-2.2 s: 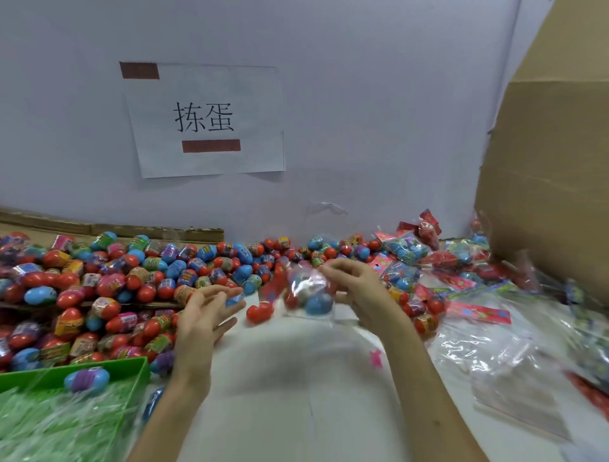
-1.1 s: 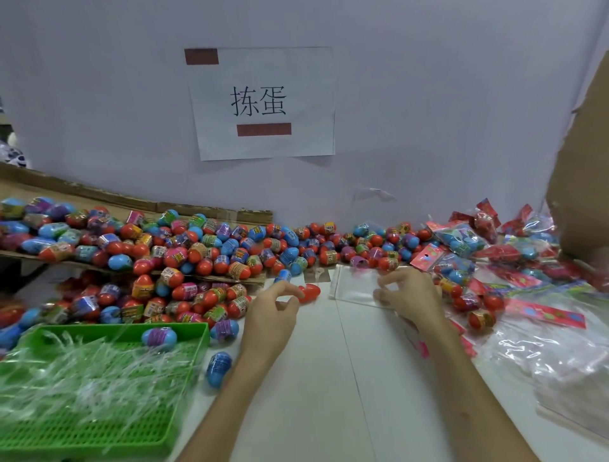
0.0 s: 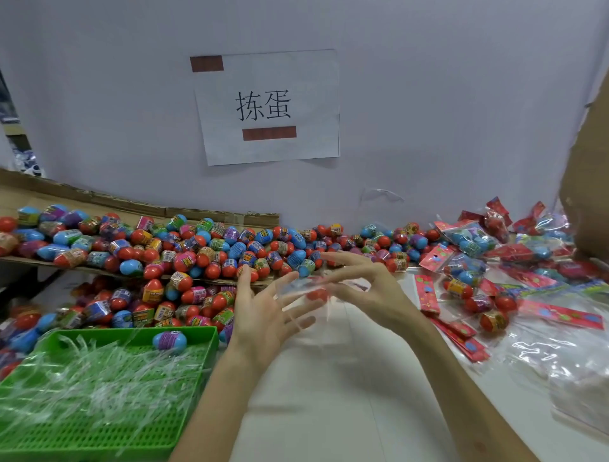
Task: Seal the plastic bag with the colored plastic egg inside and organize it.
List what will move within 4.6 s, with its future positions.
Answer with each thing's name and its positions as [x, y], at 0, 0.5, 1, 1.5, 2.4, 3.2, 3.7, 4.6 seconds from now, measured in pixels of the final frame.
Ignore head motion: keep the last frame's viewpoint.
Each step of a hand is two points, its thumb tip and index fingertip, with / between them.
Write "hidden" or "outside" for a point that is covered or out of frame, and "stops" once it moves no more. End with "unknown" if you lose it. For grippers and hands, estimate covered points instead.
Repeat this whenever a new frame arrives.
clear bag with red header: [314, 291] [317, 292] [308, 293] [325, 262] [236, 262] [230, 263] [230, 261] [264, 277]
handful of blue plastic eggs: hidden hidden hidden hidden hidden [308, 250] [288, 305] [305, 287]
left hand: [251, 263]/[301, 276] [302, 293]/[311, 289] [288, 277]/[294, 279] [290, 274]/[291, 279] [256, 282]/[263, 269] [249, 279]/[252, 262] [250, 276]/[254, 262] [255, 270]/[269, 256]
right hand: [325, 285]/[317, 280] [329, 271]/[328, 241] [317, 285]/[313, 287] [333, 269]/[335, 266] [296, 270]/[312, 249] [305, 255]/[301, 236] [277, 308]/[284, 292] [294, 288]/[304, 278]

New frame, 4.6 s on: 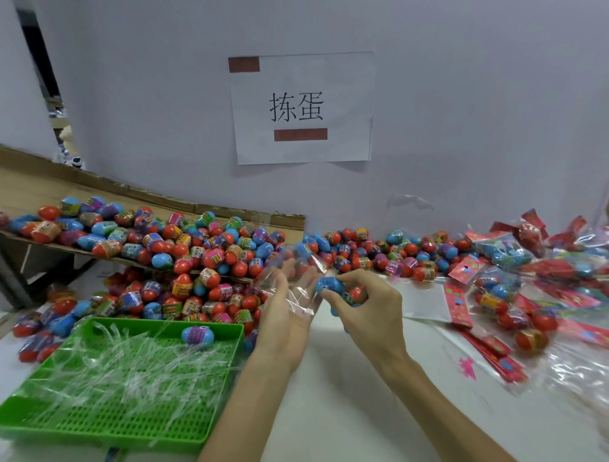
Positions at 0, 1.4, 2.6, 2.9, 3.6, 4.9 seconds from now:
clear bag with red header: [293, 278] [309, 282] [339, 295] [303, 282] [285, 276] [303, 278]
handful of blue plastic eggs: [334, 291] [337, 297] [351, 305] [310, 291] [287, 281] [302, 284]
blue plastic egg: hidden hidden hidden hidden [311, 257] [322, 278]
left hand: [284, 271]/[297, 258] [318, 279]/[345, 287] [343, 288]/[371, 290] [304, 277]/[328, 277] [285, 272]/[299, 268] [313, 277]/[330, 275]
right hand: [322, 292]/[333, 282] [330, 282]/[350, 285] [346, 272]/[364, 293] [334, 289]/[318, 277] [321, 253]/[316, 248] [331, 288]/[328, 265]

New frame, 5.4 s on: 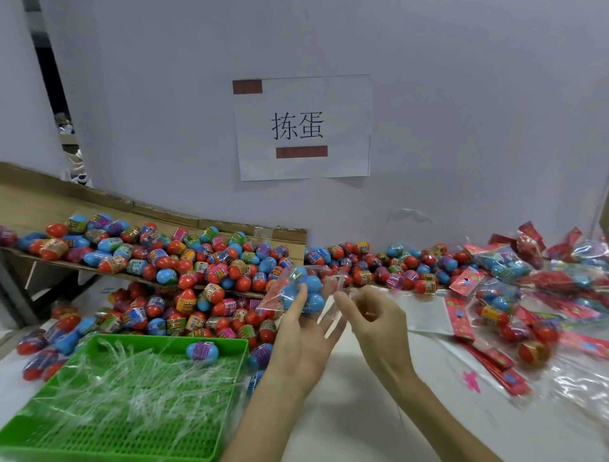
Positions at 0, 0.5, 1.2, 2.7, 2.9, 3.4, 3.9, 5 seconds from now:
clear bag with red header: [303, 293] [314, 290] [359, 325] [334, 327] [336, 327] [351, 331] [352, 329] [346, 320]
handful of blue plastic eggs: [300, 296] [308, 292] [358, 333] [331, 329] [333, 331] [349, 335] [350, 335] [343, 327]
blue plastic egg: [312, 284] [332, 291] [365, 307] [335, 301] [337, 302] [360, 312] [359, 313] [352, 304]
left hand: [310, 286]/[331, 282] [327, 291]/[348, 288] [368, 309]/[361, 290] [322, 294]/[325, 288] [327, 294]/[328, 289] [349, 299]/[339, 294] [351, 320]/[343, 313] [317, 296]/[320, 297]
right hand: [336, 294]/[349, 316] [340, 300]/[348, 305] [373, 280]/[376, 284] [334, 299]/[337, 304] [336, 299]/[344, 309] [349, 295]/[354, 298] [354, 298]/[357, 294] [367, 282]/[363, 284]

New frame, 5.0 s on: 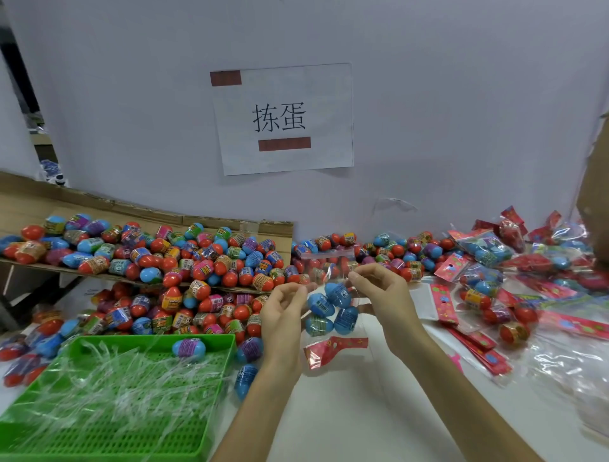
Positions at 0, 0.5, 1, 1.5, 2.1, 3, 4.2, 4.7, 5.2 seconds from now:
clear bag with red header: [332, 311] [335, 309] [334, 315] [335, 324] [336, 332] [344, 338] [329, 344] [331, 344] [332, 337]
handful of blue plastic eggs: [329, 317] [333, 315] [332, 321] [333, 329] [334, 339] [345, 346] [327, 347] [328, 347] [327, 341]
blue plastic egg: [338, 294] [340, 292] [337, 296] [339, 308] [335, 321] [344, 329] [338, 323] stops
left hand: [303, 288]/[306, 288] [298, 285]/[303, 288] [303, 282]/[305, 277] [300, 292]/[315, 283] [313, 291]/[330, 283] [324, 290]/[343, 274] [301, 306]/[315, 297] [301, 308]/[315, 300] [301, 324]/[305, 323]
right hand: [352, 272]/[348, 274] [347, 267]/[348, 275] [346, 279]/[348, 282] [348, 289]/[357, 277] [329, 289]/[340, 275] [332, 281]/[330, 280] [419, 225]/[417, 224] unknown

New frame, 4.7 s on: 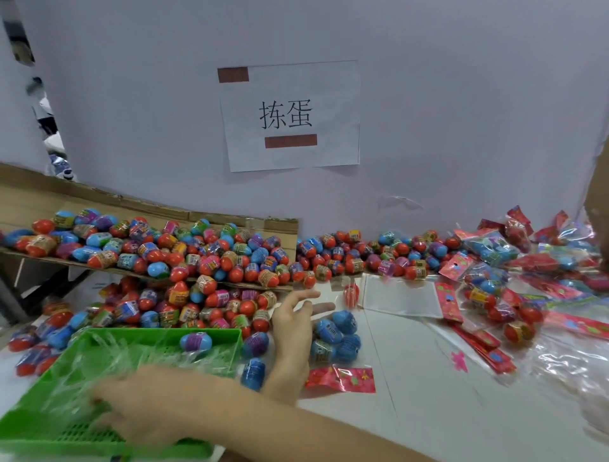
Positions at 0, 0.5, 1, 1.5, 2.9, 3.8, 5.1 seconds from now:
clear bag with red header: [336, 340] [336, 334] [332, 326] [337, 317] [347, 312] [351, 313] [341, 303]
handful of blue plastic eggs: [333, 343] [332, 337] [331, 331] [335, 322] [344, 317] [347, 314] [336, 301]
blue plastic egg: [344, 322] [342, 318] [342, 308] [343, 300] [354, 293] [358, 293] [347, 282]
left hand: [306, 304]/[321, 297] [306, 320]/[310, 320] [301, 292]/[312, 281] [302, 286]/[312, 273] [322, 287]/[331, 269] [311, 282]/[333, 289] [327, 290]/[334, 272]

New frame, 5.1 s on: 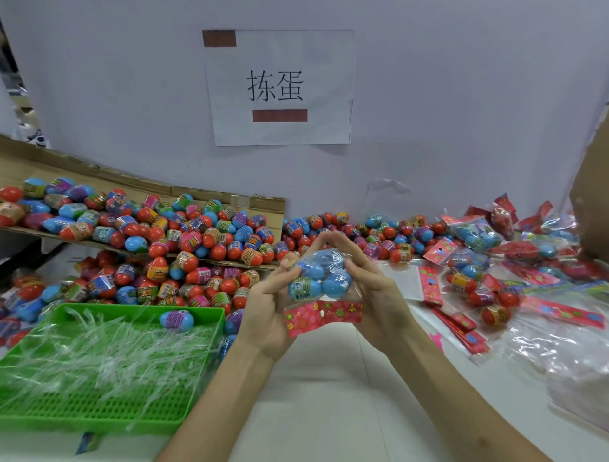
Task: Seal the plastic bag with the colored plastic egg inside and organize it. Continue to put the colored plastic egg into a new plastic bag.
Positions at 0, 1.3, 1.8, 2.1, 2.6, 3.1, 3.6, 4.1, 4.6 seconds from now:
clear bag with red header: [323, 282] [312, 279] [319, 286] [317, 281] [323, 284] [328, 288] [498, 132] [481, 232] [481, 232]
handful of blue plastic eggs: [318, 280] [308, 277] [315, 288] [313, 286] [319, 286] [325, 291] [499, 137] [481, 236] [481, 236]
blue plastic egg: [330, 261] [318, 262] [322, 271] [324, 267] [327, 264] [335, 271] [516, 141] hidden hidden
left hand: [309, 268]/[318, 252] [293, 276]/[286, 246] [304, 291]/[293, 266] [300, 288]/[289, 263] [319, 269]/[319, 258] [327, 277]/[323, 260] [273, 255]/[291, 250] [292, 275]/[304, 273] [293, 278]/[306, 276]
right hand: [338, 261]/[323, 235] [331, 257]/[333, 247] [327, 273]/[314, 277] [333, 273]/[320, 272] [338, 267]/[325, 270] [345, 253]/[337, 258] [500, 224]/[481, 216] [413, 263]/[415, 251] [410, 279]/[408, 279]

